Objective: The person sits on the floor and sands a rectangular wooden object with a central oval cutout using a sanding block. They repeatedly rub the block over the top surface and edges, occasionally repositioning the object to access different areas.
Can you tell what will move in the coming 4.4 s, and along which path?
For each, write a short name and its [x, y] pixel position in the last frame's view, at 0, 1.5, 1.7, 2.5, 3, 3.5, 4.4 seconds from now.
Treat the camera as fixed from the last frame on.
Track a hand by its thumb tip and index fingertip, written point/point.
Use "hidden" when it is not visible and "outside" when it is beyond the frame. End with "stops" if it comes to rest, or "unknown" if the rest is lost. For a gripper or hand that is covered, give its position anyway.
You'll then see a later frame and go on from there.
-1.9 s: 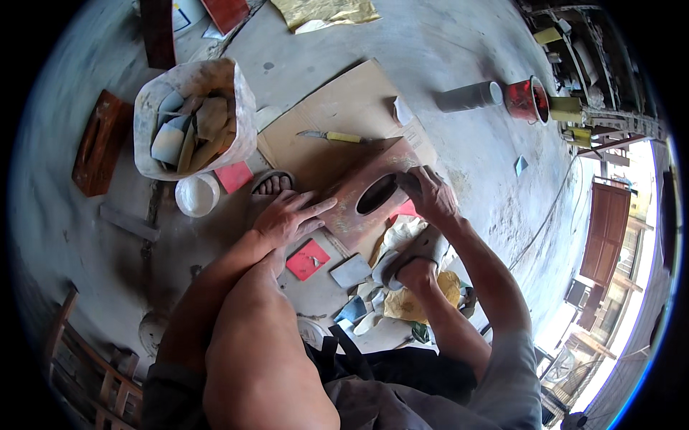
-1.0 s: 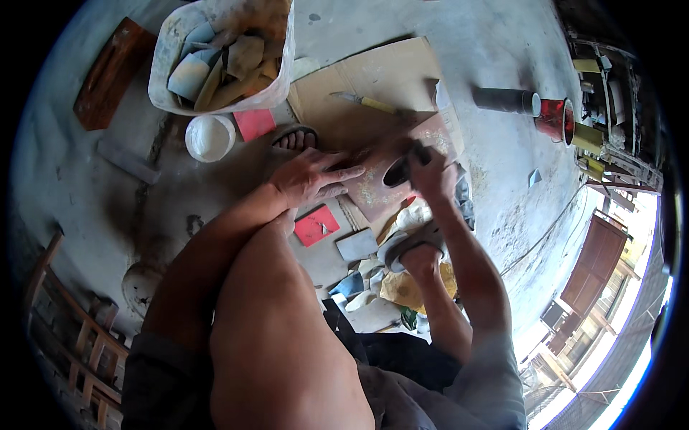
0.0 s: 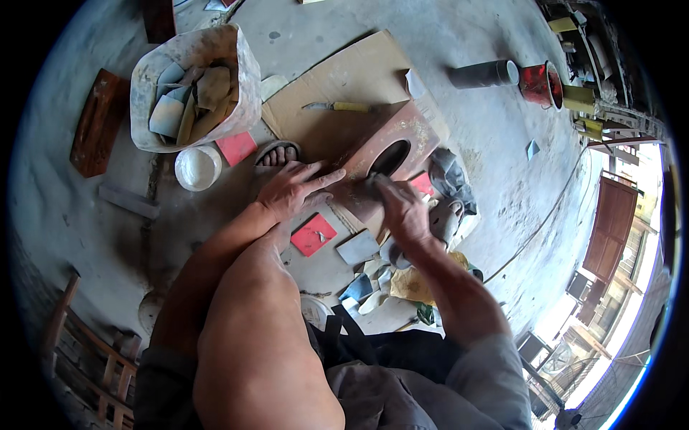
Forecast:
dark grey sanding pad: [374, 187] [395, 135] [412, 124] [354, 219] [363, 186] [342, 183] [402, 116]
right hand: [386, 200]/[378, 180] [378, 151]/[406, 124] [397, 134]/[423, 115] [353, 236]/[361, 200] [352, 209]/[372, 170] [341, 201]/[349, 161] [392, 139]/[403, 111]

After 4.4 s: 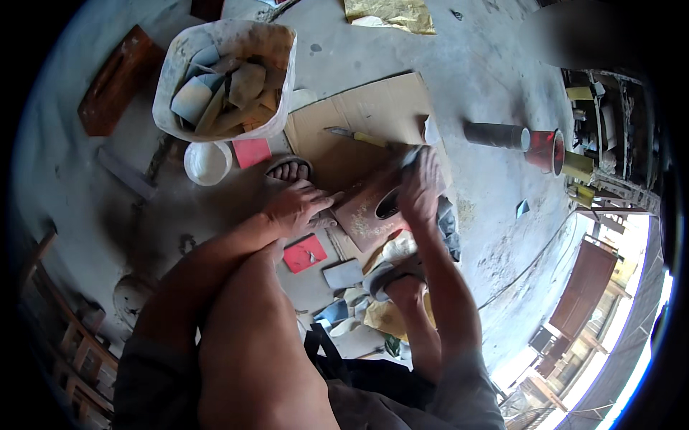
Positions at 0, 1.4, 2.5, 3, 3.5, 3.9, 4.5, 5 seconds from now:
reddish wooden tissue box with oval cutout and floral inlay: [385, 201] [375, 213] [362, 207] [353, 203] [355, 207] [361, 205] stops
dark grey sanding pad: [412, 160] [418, 247] [333, 238] [400, 222] [397, 219] [398, 197] [339, 188] [349, 196]
left hand: [328, 224]/[338, 197] [306, 169]/[315, 184] [299, 156]/[315, 172] [288, 157]/[301, 176] [290, 160]/[303, 174] [297, 156]/[314, 173] stops
right hand: [398, 179]/[415, 156] [423, 242]/[414, 237] [355, 255]/[360, 227] [387, 244]/[402, 218] [392, 240]/[403, 212] [386, 213]/[400, 184] [354, 206]/[342, 174] [357, 215]/[359, 183]

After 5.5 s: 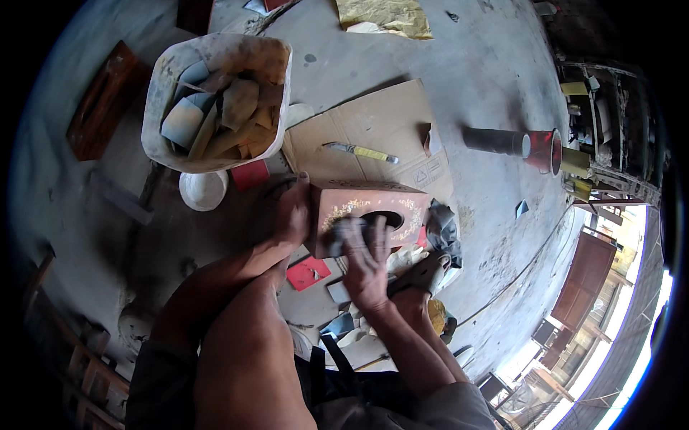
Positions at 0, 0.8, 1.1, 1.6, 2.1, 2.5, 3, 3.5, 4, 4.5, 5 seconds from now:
reddish wooden tissue box with oval cutout and floral inlay: [369, 219] [370, 220] [369, 220] [365, 219] [360, 218] [371, 218] [369, 220] [369, 220] [374, 220] [384, 225] [382, 233]
dark grey sanding pad: [341, 236] [386, 245] [410, 238] [394, 229] [416, 199] [315, 209] [389, 239] [394, 238] [399, 267] [394, 274] [394, 274]
left hand: [301, 174]/[319, 190] [298, 174]/[310, 192] [296, 173]/[314, 186] [291, 174]/[308, 191] [293, 175]/[308, 189] [295, 175]/[315, 192] [299, 172]/[317, 190] [298, 172]/[316, 190] [302, 182]/[315, 191] [328, 188]/[312, 201] [327, 201]/[338, 205]
right hand: [350, 257]/[341, 226] [380, 264]/[384, 236] [396, 259]/[408, 231] [393, 244]/[404, 219] [413, 219]/[418, 198] [328, 235]/[322, 199] [386, 256]/[386, 230] [387, 257]/[395, 231] [408, 272]/[414, 256] [209, 204]/[207, 199] [190, 200]/[191, 197]

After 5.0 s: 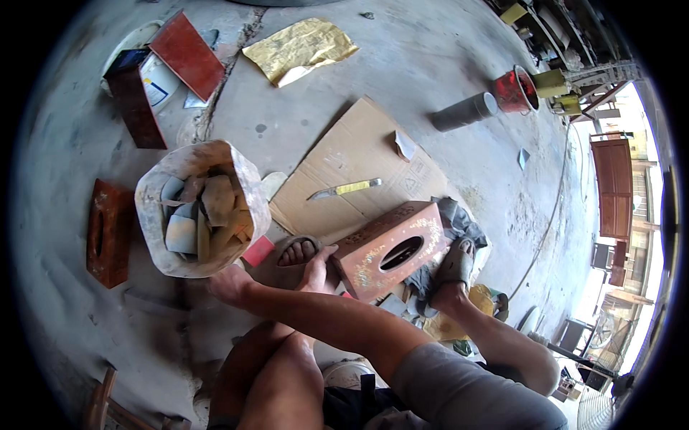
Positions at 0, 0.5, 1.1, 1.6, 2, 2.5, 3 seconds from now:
reddish wooden tissue box with oval cutout and floral inlay: [394, 252] [385, 216] stops
left hand: [334, 244]/[346, 242] [322, 229]/[339, 230] [312, 236]/[310, 227] [315, 242]/[314, 226] stops
right hand: [217, 290]/[217, 286] [367, 269]/[359, 264] [380, 240]/[376, 234] [441, 186]/[436, 181] [437, 171]/[431, 168] [418, 234]/[413, 231] [380, 234]/[376, 222]

